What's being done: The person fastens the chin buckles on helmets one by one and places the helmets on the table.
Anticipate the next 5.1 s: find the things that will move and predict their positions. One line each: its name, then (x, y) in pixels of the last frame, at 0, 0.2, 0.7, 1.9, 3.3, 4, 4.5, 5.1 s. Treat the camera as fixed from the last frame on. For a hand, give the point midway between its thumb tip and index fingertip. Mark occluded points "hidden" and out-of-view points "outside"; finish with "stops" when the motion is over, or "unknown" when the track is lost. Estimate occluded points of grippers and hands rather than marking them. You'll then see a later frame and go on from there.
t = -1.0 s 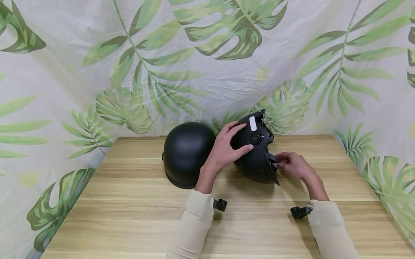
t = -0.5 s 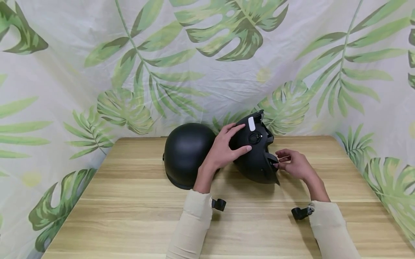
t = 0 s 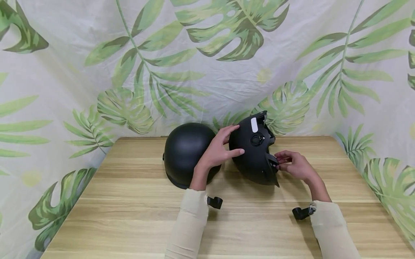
black helmet: (254, 150) (253, 149) (253, 149) (255, 150) (267, 147) (273, 148) stops
right hand: (267, 161) (267, 161) (265, 139) (256, 137) (287, 126) (295, 129) stops

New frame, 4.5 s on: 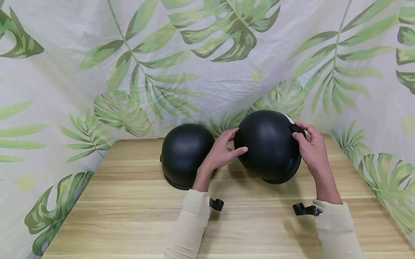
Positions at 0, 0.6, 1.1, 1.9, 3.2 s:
black helmet: (268, 146) (271, 148) (270, 150) (268, 153) (267, 156)
left hand: (234, 138) (236, 139) (235, 140) (236, 141) (241, 144)
right hand: (286, 127) (289, 127) (291, 133) (289, 138) (280, 137)

